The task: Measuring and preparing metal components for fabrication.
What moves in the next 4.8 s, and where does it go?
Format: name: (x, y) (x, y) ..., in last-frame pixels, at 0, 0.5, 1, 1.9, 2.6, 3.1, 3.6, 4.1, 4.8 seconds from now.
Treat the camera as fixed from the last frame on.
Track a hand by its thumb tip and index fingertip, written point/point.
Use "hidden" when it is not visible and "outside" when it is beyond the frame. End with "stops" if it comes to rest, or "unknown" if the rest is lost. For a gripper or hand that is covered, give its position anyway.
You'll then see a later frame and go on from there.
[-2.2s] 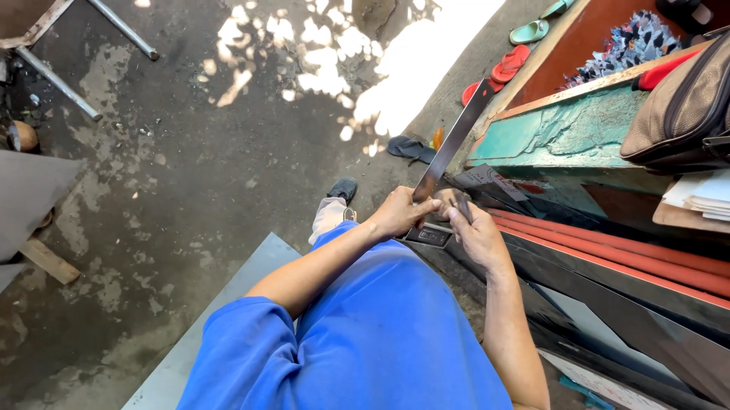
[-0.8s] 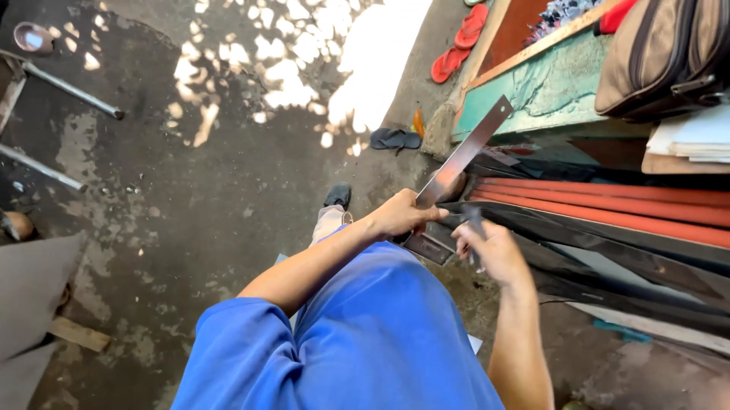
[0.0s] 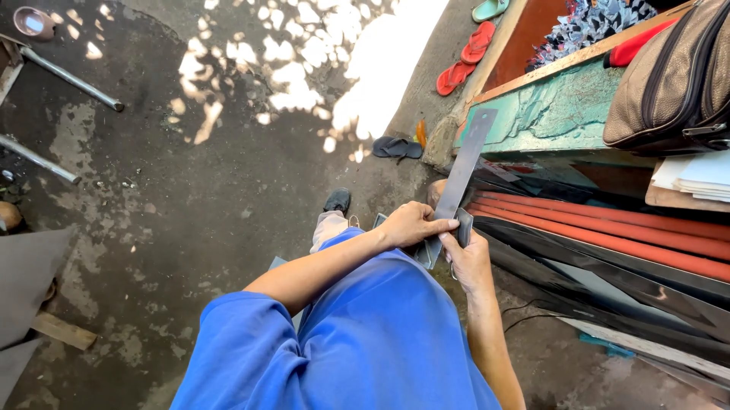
steel try square: (454, 191) (455, 187) (475, 190) (458, 187) (432, 180) (419, 178) (418, 171) (388, 175) (373, 166)
metal scriber with loop handle: (453, 271) (453, 269) (471, 273) (472, 262) hidden hidden (459, 257) (446, 252) (430, 248)
small flat metal piece: (463, 227) (468, 229) (498, 243) (495, 231) (475, 226) (461, 220) (468, 211) (451, 210) (434, 205)
left hand: (452, 224)/(430, 232) (456, 223)/(442, 223) (479, 232)/(467, 220) (472, 213)/(458, 216) (446, 182)/(447, 203) (430, 176)/(439, 195) (434, 191)/(430, 204) (409, 194)/(408, 203) (394, 183)/(394, 195)
right hand: (443, 233)/(444, 237) (449, 231)/(448, 235) (495, 237)/(486, 235) (487, 229)/(478, 224) (445, 235)/(451, 230) (434, 229)/(442, 225) (458, 215)/(447, 217) (440, 212)/(432, 217) (421, 207)/(415, 212)

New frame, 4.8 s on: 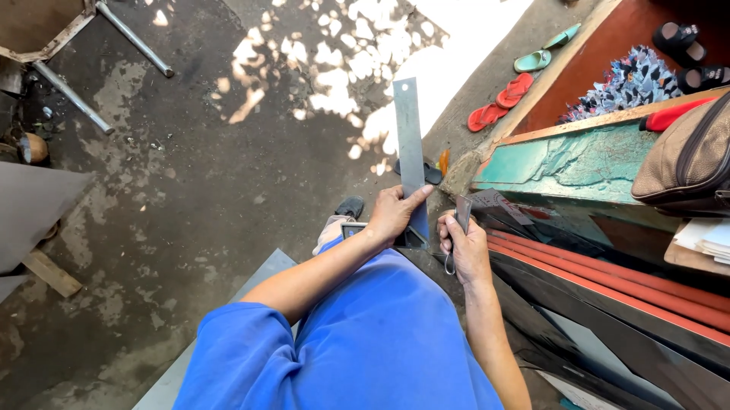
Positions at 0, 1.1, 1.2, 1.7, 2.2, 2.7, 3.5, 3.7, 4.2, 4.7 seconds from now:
steel try square: (412, 169) (412, 156) (417, 154) (476, 207) (512, 292) (550, 310) (488, 224) (491, 229) (507, 247) (517, 249)
metal scriber with loop handle: (449, 259) (442, 250) (442, 250) (463, 294) (479, 372) (490, 376) (470, 309) (466, 308) hidden hidden
small flat metal piece: (462, 218) (460, 211) (462, 211) (494, 262) (514, 344) (530, 356) (501, 278) (499, 283) (503, 308) (524, 307)
left hand: (429, 188)/(424, 201) (426, 175)/(420, 189) (431, 176)/(425, 189) (481, 231)/(465, 235) (515, 321)/(492, 313) (552, 338)/(523, 324) (495, 250)/(476, 251) (497, 253)/(480, 256) (514, 270)/(494, 277) (521, 273)/(503, 280)
right hand: (449, 217)/(442, 221) (447, 209)/(440, 213) (450, 210)/(441, 213) (485, 260)/(474, 253) (506, 340)/(496, 328) (521, 350)/(512, 340) (492, 276)/(479, 272) (490, 279)/(478, 275) (482, 300)/(483, 298) (505, 296)/(500, 299)

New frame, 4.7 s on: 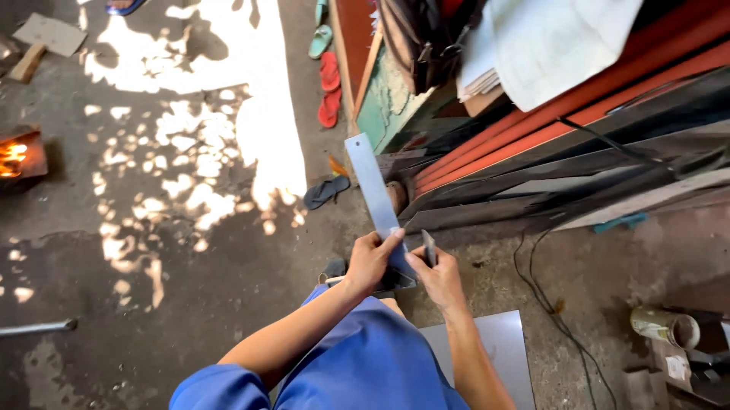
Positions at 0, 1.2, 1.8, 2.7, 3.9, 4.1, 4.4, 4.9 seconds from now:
steel try square: (382, 216) (367, 227) (437, 259) (414, 258) outside outside outside outside
metal scriber with loop handle: hidden hidden hidden hidden (725, 394) outside outside outside
small flat metal piece: (429, 249) (400, 250) (471, 295) (444, 277) outside outside outside outside
left hand: (399, 232)/(400, 245) (383, 241)/(383, 245) (447, 274)/(443, 281) (414, 280)/(407, 289) outside outside outside outside
right hand: (408, 256)/(410, 261) (393, 256)/(395, 261) (454, 287)/(454, 292) (428, 281)/(423, 286) outside outside outside outside

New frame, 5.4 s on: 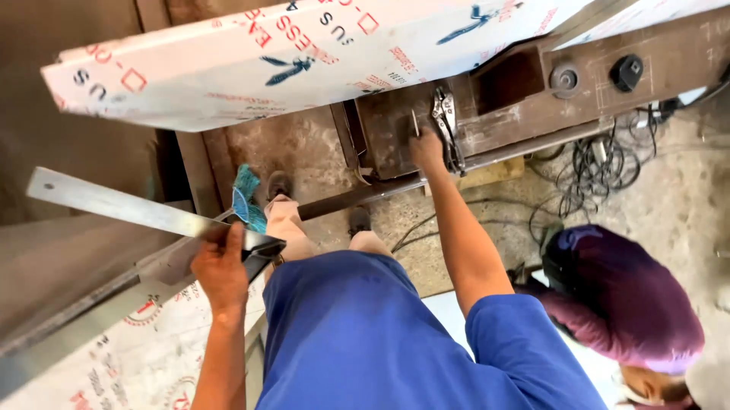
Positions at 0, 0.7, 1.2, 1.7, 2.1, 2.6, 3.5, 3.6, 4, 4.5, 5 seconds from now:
steel try square: (171, 220) outside outside outside (96, 165) (196, 43) (116, 44) (115, 38) (81, 40) (77, 22) (82, 35)
metal scriber with loop handle: (415, 237) (409, 169) hidden hidden hidden hidden hidden hidden outside (174, 58) hidden
small flat metal piece: (415, 125) (431, 132) (407, 123) (384, 114) stops
left hand: (239, 226)/(239, 229) (57, 115)/(68, 134) (63, 87)/(75, 105) (67, 150)/(84, 166) (214, 192)/(228, 203) (164, 102)/(255, 83) (169, 113)/(185, 89) (170, 104)/(192, 94) (130, 96)/(153, 85) (124, 87)/(150, 74) (123, 87)/(152, 74)
right hand: (413, 137)/(420, 132) (419, 137)/(415, 141) (431, 129)/(427, 137) (438, 118)/(444, 121) (356, 174)/(344, 143) (307, 177)/(287, 139) (247, 131)/(219, 86) (245, 128)/(218, 84) (163, 31)/(152, 2) (216, 133)/(144, 26) (224, 111)/(150, 36)

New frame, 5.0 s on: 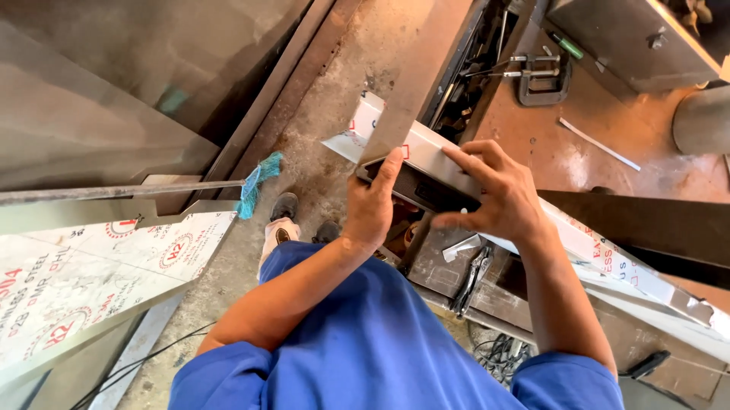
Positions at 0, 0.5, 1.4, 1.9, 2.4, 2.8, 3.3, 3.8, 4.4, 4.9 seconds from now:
steel try square: (401, 108) (402, 103) (405, 98) (405, 94) (403, 97) (448, 203) (449, 201) (399, 104) (406, 91) (406, 88)
metal scriber with loop handle: hidden hidden hidden hidden hidden (457, 39) hidden hidden (434, 108) (547, 146)
left hand: (395, 154)/(406, 153) (391, 154)/(404, 153) (426, 184)/(440, 141) (425, 175)/(434, 135) (426, 174)/(432, 135) (425, 179)/(430, 143) (425, 177)/(431, 139) stops
right hand: (435, 218)/(444, 151) (430, 218)/(431, 171) (435, 219)/(434, 175) (437, 222)/(438, 172) (460, 144)/(443, 123) (389, 122)/(392, 128) (387, 122)/(388, 127) (402, 69)/(404, 73) (448, 115)/(441, 105) (554, 115)/(544, 113)

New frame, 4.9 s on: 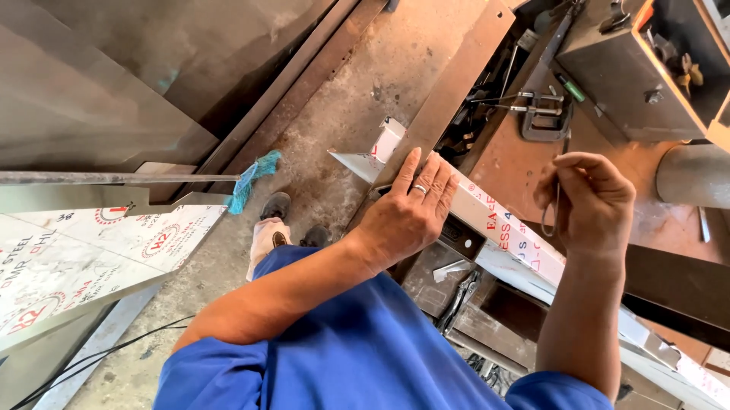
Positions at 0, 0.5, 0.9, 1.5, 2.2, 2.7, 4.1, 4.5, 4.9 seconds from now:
steel try square: (431, 122) (430, 123) (441, 101) (453, 84) (442, 97) stops
metal scriber with loop handle: (557, 194) (538, 161) (448, 127) (429, 119) (424, 138) (464, 131) (439, 120) (437, 116) (444, 108)
left hand: (439, 207)/(451, 172) (439, 208)/(449, 172) (436, 210)/(438, 189) (436, 209)/(440, 183) (433, 211)/(437, 189) (443, 211)/(434, 196) (437, 211)/(442, 181) stops
right hand: (566, 166)/(558, 163) (503, 154)/(487, 147) (410, 148)/(410, 139) (401, 143)/(407, 138) (401, 143)/(408, 139) (409, 145)/(411, 141) (400, 149)/(402, 142) (402, 145)/(401, 139) (408, 137)/(409, 132)

